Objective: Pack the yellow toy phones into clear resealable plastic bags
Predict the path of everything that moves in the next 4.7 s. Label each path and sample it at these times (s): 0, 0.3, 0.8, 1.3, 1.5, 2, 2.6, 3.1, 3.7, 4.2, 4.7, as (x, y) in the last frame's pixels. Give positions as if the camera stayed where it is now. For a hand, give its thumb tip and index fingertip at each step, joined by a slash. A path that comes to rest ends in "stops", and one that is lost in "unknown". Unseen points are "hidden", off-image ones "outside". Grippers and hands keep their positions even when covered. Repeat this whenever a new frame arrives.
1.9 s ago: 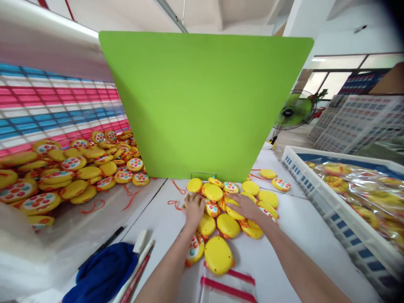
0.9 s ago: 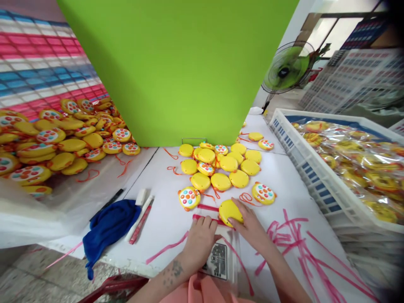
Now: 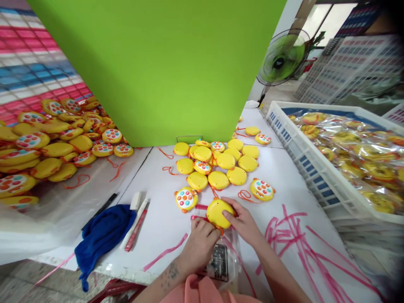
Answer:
yellow toy phone: (220, 214) (215, 209) (215, 234) (215, 233) (215, 233) (214, 244) (217, 245) (220, 248) (220, 244) stops
clear resealable plastic bag: (216, 252) (216, 252) (216, 251) (215, 251) (215, 251) (215, 250) (215, 247) (219, 249) (219, 245) stops
pink adhesive liner strip: hidden hidden hidden (224, 221) (225, 222) (216, 220) (220, 221) (207, 217) (262, 230) (254, 246) hidden
left hand: (217, 236)/(222, 235) (216, 234)/(222, 232) (215, 230)/(214, 232) (214, 229)/(212, 230) (213, 230)/(212, 231) (214, 228)/(213, 231) (210, 217)/(210, 221) (217, 223)/(223, 216) (209, 215)/(209, 214) (212, 218)/(210, 222) (211, 220)/(211, 219)
right hand: (225, 211)/(222, 198) (219, 207)/(216, 195) (213, 219)/(204, 213) (251, 253)/(251, 259) (281, 240)/(271, 224) (224, 218)/(217, 208) (237, 214)/(232, 204) (220, 216)/(211, 207) (271, 212)/(271, 206) (249, 217)/(246, 209) (252, 211)/(249, 210)

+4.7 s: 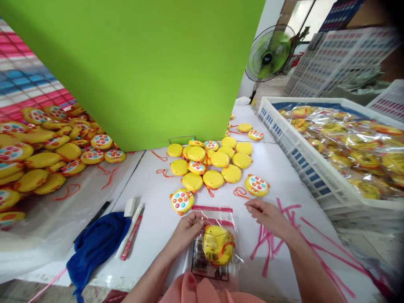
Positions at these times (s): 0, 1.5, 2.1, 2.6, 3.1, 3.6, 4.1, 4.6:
yellow toy phone: (257, 185) (257, 185) (247, 190) (259, 193) (215, 203) (212, 202) (215, 229) (212, 258)
left hand: (207, 220)/(207, 219) (212, 230)/(214, 224) (214, 231)/(214, 233) (216, 230)/(215, 223) (215, 232)/(218, 227) (217, 234)/(219, 235) (216, 230)/(216, 229) (218, 228)/(217, 230)
right hand: (247, 208)/(244, 207) (301, 179)/(301, 171) (247, 195)/(248, 179) (258, 192)/(261, 181) (220, 204)/(220, 190) (216, 201)/(216, 191) (222, 213)/(220, 216) (226, 214)/(219, 205)

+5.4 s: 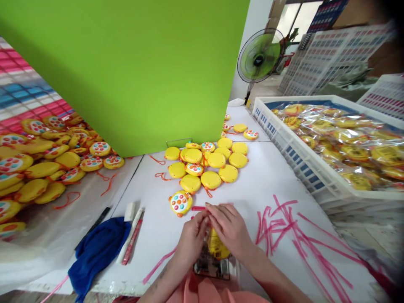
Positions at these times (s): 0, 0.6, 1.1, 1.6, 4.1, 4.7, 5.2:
yellow toy phone: (218, 242) (218, 238) (218, 240) (219, 237) (339, 153) stops
yellow toy phone: (228, 173) (228, 173) (228, 173) (228, 173) (227, 176) (223, 204) (216, 231)
clear resealable plastic bag: (216, 245) (216, 239) (216, 239) (216, 238) (339, 153) stops
pink adhesive liner strip: (207, 214) (267, 213) (266, 210) hidden hidden hidden hidden
pink adhesive liner strip: hidden hidden hidden hidden (217, 219) (215, 220) (226, 221)
left hand: (208, 218)/(214, 215) (200, 215)/(204, 214) (206, 219)/(203, 223) (203, 214)/(202, 215) (216, 229)/(218, 225) (218, 230)/(219, 225) (215, 227)/(214, 226)
right hand: (215, 217)/(205, 205) (274, 193)/(281, 190) (279, 190)/(276, 184) (233, 214)/(231, 212) (227, 177)/(233, 167) (231, 207)/(228, 194) (223, 208)/(221, 214)

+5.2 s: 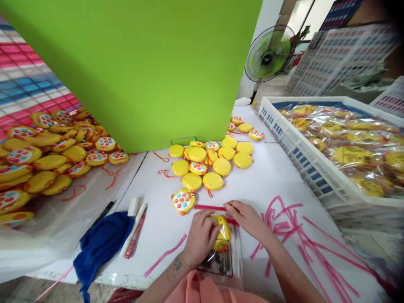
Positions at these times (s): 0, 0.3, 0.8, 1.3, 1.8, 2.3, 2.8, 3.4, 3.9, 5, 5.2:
yellow toy phone: (220, 231) (221, 234) (214, 243) (220, 247) (225, 247) (225, 246) (222, 245) (221, 244) (222, 250) (225, 247) (219, 239)
pink adhesive liner strip: (229, 221) (223, 219) (212, 218) (209, 214) (216, 216) (227, 209) (265, 209) (263, 223) hidden hidden hidden
left hand: (218, 226)/(217, 225) (220, 227)/(219, 228) (204, 215)/(198, 203) (211, 219)/(217, 218) (213, 220)/(220, 216) (213, 220)/(220, 218) (207, 218)/(210, 218) (211, 220)/(209, 223) (210, 220)/(209, 223) (200, 217)/(197, 226) (207, 219)/(190, 225)
right hand: (226, 207)/(223, 213) (228, 214)/(221, 208) (232, 210)/(226, 202) (216, 216)/(205, 207) (222, 211)/(215, 200) (234, 200)/(235, 193) (276, 193)/(282, 193) (269, 195)/(266, 190) (283, 196)/(281, 192) (245, 228)/(245, 234) (253, 216)/(255, 223)

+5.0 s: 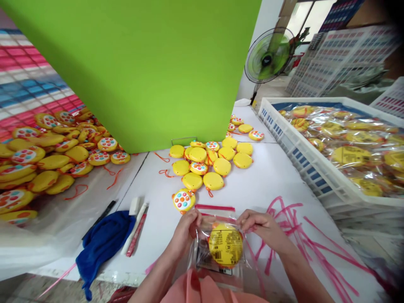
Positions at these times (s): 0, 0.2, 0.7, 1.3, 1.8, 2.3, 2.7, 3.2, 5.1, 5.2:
yellow toy phone: (225, 245) (219, 237) (224, 242) outside outside outside outside outside hidden hidden
yellow toy phone: (184, 199) (184, 199) (184, 199) (184, 199) (184, 199) (184, 199) (184, 199) (184, 199) (184, 202) (192, 197)
clear resealable plastic bag: (221, 247) (218, 241) (222, 246) outside outside outside outside outside hidden hidden
left hand: (201, 215)/(198, 224) (208, 218)/(190, 223) (213, 220)/(199, 223) (217, 228)/(216, 226) (215, 227)/(216, 227) (242, 250)/(252, 249) (270, 261)/(278, 256) (264, 259)/(264, 253) unknown
right hand: (245, 227)/(245, 232) (253, 214)/(255, 222) (241, 221)/(242, 232) (283, 197)/(281, 187) (254, 221)/(245, 220) (264, 209)/(254, 195) (263, 204)/(255, 193) (313, 194)/(306, 180) (186, 210)/(179, 202) (194, 205)/(186, 195)

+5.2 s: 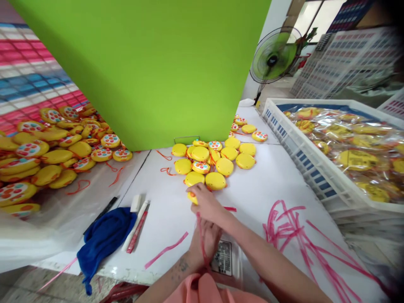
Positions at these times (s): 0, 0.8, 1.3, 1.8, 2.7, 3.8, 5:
yellow toy phone: (194, 196) (225, 212) (223, 231) (220, 254) (218, 239) (217, 238) (220, 235)
clear resealable plastic bag: hidden (220, 250) (220, 249) (220, 250) (218, 237) stops
pink adhesive liner strip: (224, 218) (206, 213) (233, 220) (213, 214) (217, 207) (259, 214) hidden
right hand: (195, 204)/(188, 193) (227, 205)/(228, 200) (235, 208)/(231, 212) (228, 214)/(222, 200) (230, 209)/(225, 198) (273, 207)/(272, 203) (233, 208)/(232, 216)

